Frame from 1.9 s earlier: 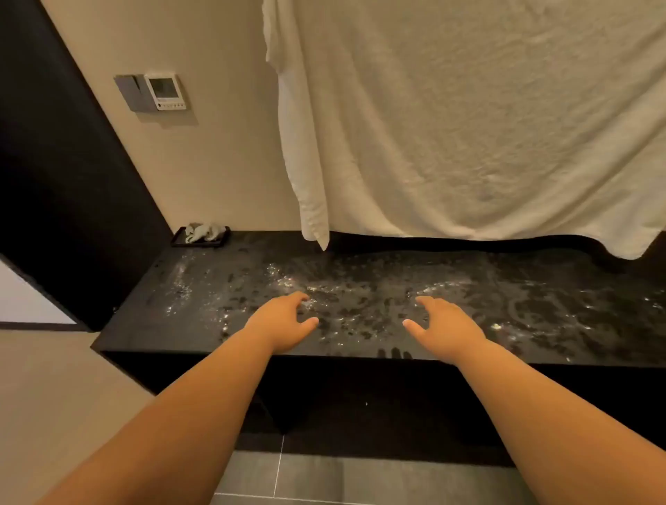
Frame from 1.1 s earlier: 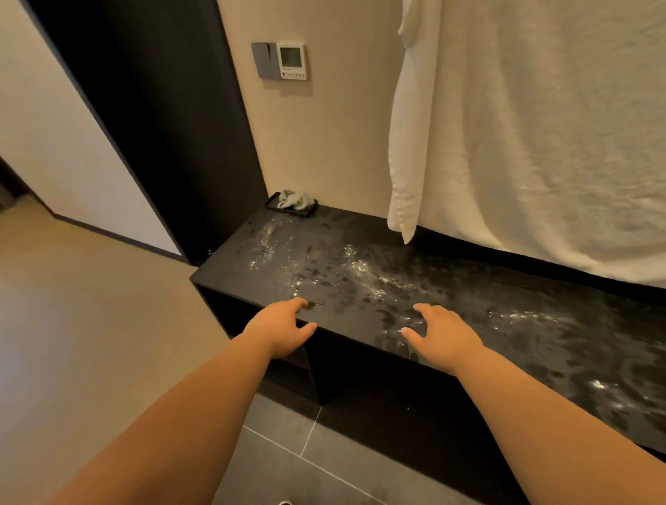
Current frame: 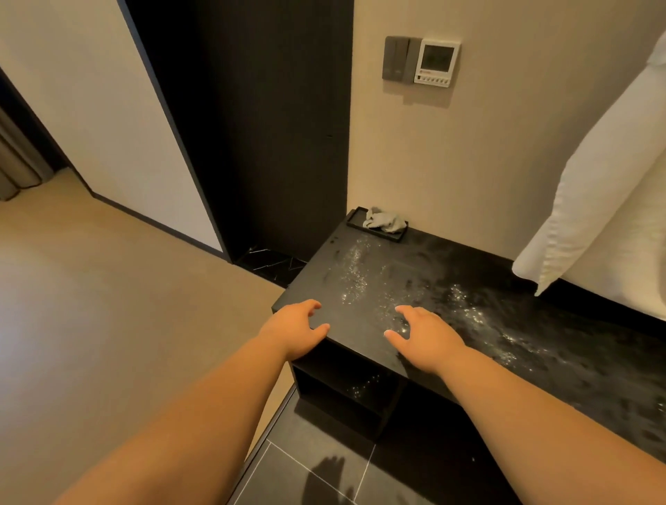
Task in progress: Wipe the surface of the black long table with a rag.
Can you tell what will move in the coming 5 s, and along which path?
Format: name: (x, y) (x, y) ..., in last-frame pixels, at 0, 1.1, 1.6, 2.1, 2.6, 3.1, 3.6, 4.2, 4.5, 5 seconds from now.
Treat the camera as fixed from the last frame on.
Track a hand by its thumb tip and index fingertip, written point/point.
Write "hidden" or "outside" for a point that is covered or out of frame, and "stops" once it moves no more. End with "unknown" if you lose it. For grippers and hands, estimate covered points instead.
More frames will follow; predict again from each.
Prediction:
gray rag: (384, 220) (384, 220) (384, 220) (376, 219) (376, 217) (373, 230) (372, 242) (360, 242) (355, 236) (346, 232)
left hand: (329, 323)/(321, 302) (342, 255)/(338, 243) (346, 224)/(347, 216) (354, 218)/(355, 209) (353, 222)/(356, 211) (347, 235)/(351, 223) (345, 252)/(343, 236) (343, 252)/(342, 236) (335, 258)/(333, 242) (327, 261)/(322, 245)
right hand: (387, 330)/(397, 305) (376, 252)/(382, 244) (377, 225)/(386, 221) (375, 221)/(386, 212) (379, 217)/(385, 218) (373, 232)/(381, 231) (368, 249)/(372, 237) (350, 248)/(352, 237) (346, 242)/(350, 229) (339, 236)/(340, 224)

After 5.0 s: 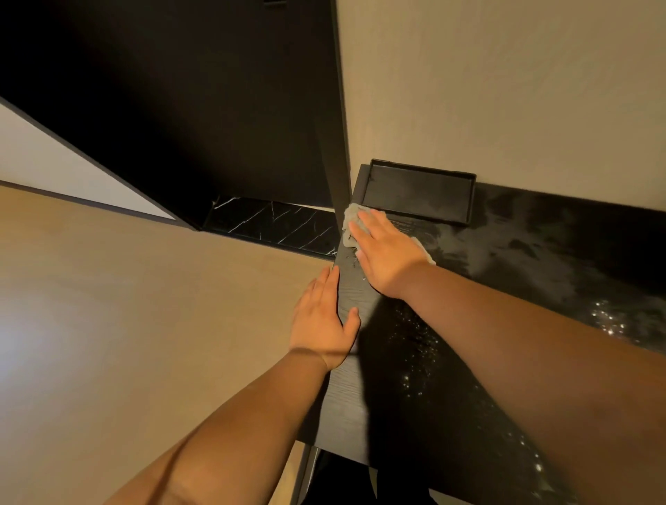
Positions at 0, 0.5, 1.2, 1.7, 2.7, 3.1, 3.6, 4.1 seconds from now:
gray rag: (369, 232) (362, 230) (376, 251) (452, 249) (363, 280) (345, 296) (350, 296) (420, 299)
left hand: (354, 306)/(333, 266) (354, 305)/(332, 265) (351, 304)/(335, 268) (352, 304)/(334, 265) (342, 325)/(325, 286) (340, 329)/(327, 297) (340, 329)/(326, 299) (339, 330)/(329, 292)
right hand: (360, 248)/(355, 217) (349, 256)/(345, 220) (375, 273)/(364, 243) (430, 262)/(450, 237) (358, 305)/(350, 273) (347, 318)/(330, 291) (347, 321)/(335, 293) (406, 326)/(408, 293)

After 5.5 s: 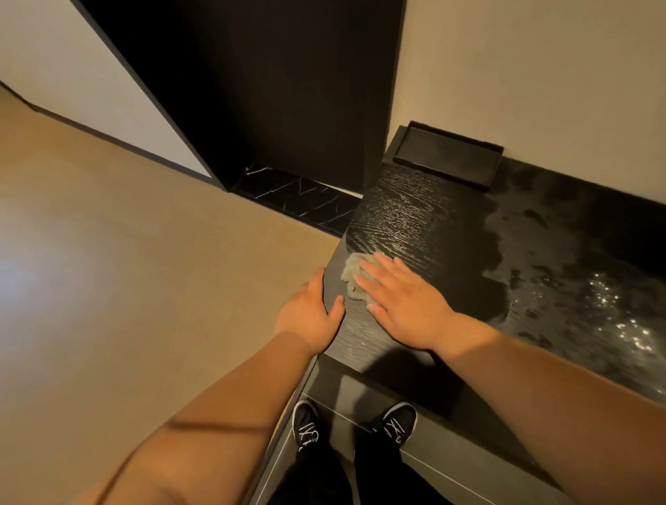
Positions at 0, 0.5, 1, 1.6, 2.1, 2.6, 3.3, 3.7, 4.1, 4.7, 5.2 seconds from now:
gray rag: (368, 279) (344, 275) (335, 290) (416, 312) (339, 308) (324, 298) (314, 323) (381, 321) (440, 344) (503, 362) (491, 362)
left hand: (341, 294)/(327, 266) (335, 302)/(320, 276) (326, 317)/(313, 297) (325, 320)/(318, 275) (304, 327)/(309, 288) (287, 323)/(294, 289) (297, 335)/(302, 310) (315, 335)/(318, 292) (369, 335)/(370, 294) (414, 336)/(404, 291) (417, 342)/(408, 292)
right hand: (371, 302)/(361, 273) (347, 299)/(335, 274) (338, 315)/(328, 288) (405, 335)/(410, 305) (321, 333)/(334, 298) (304, 322)/(315, 288) (305, 354)/(303, 323) (364, 346)/(376, 317) (426, 362)/(439, 326) (490, 374)/(505, 339) (482, 387)/(490, 347)

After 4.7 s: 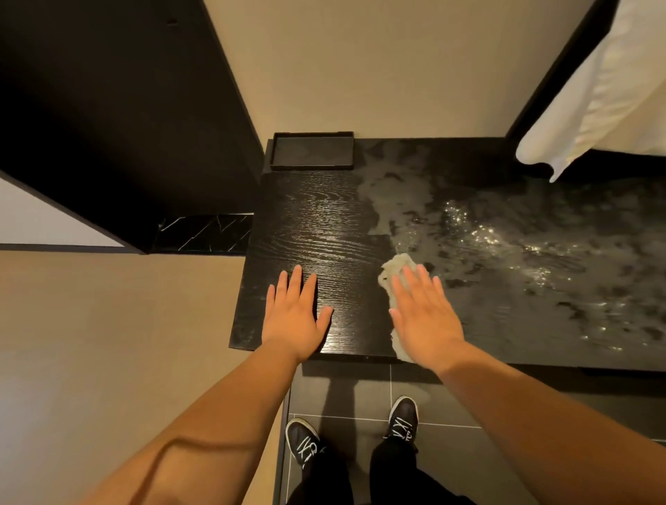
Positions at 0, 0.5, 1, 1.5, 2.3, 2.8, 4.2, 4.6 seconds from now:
gray rag: (403, 293) (395, 297) (387, 294) (379, 279) (388, 239) (375, 233) (400, 188) (370, 192)
left hand: (329, 302)/(312, 270) (334, 306)/(316, 270) (340, 303)/(321, 268) (344, 294)/(328, 259) (346, 242)/(339, 218) (346, 243)/(338, 218) (340, 213)/(332, 191) (339, 214)/(332, 192)
right hand: (396, 306)/(399, 275) (394, 319)/(391, 286) (382, 320)/(379, 288) (377, 311)/(373, 280) (390, 259)/(380, 238) (371, 255)/(362, 230) (382, 201)/(392, 186) (357, 211)/(359, 193)

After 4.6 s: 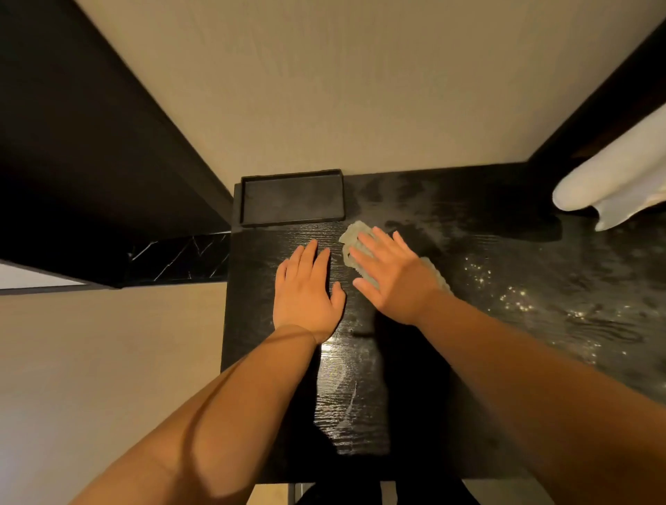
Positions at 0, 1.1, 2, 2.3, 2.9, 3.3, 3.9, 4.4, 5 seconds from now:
gray rag: (370, 252) (391, 201) (388, 203) (432, 195) (469, 228) (508, 206) (506, 182) (474, 182) (477, 212)
left hand: (335, 284)/(323, 252) (334, 249)/(316, 213) (334, 247)/(319, 213) (334, 247)/(319, 213) (380, 259)/(378, 225) (420, 226)/(411, 196) stops
right hand: (357, 279)/(357, 250) (369, 216)/(379, 192) (381, 224)/(380, 203) (410, 208)/(423, 187) (447, 242)/(459, 220) (490, 222)/(502, 195) (480, 190)/(493, 171) (455, 193)/(460, 168) (458, 241)/(462, 215)

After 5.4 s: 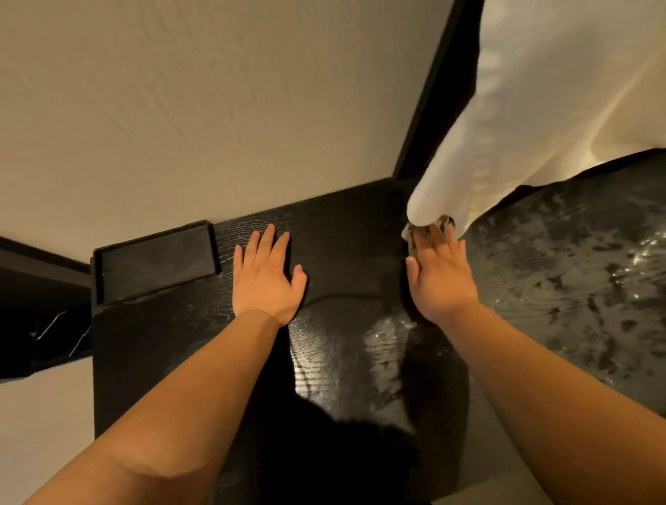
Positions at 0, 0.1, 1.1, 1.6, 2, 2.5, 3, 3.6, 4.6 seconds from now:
gray rag: (431, 238) (428, 239) (407, 297) (372, 346) (404, 356) (461, 359) (442, 384) (436, 407) (454, 416)
left hand: (297, 265)/(284, 233) (296, 265)/(282, 234) (293, 337)/(282, 297) (292, 344)/(281, 306) (295, 364)/(280, 326) (320, 416)/(294, 374) (332, 439)/(302, 391) (330, 438)/(301, 392) (354, 431)/(315, 395)
right hand: (411, 259)/(418, 230) (406, 257)/(416, 230) (399, 330)/(401, 293) (371, 387)/(367, 347) (386, 386)/(393, 342) (437, 385)/(448, 344) (447, 433)/(432, 380) (440, 458)/(426, 401) (457, 461)/(443, 409)

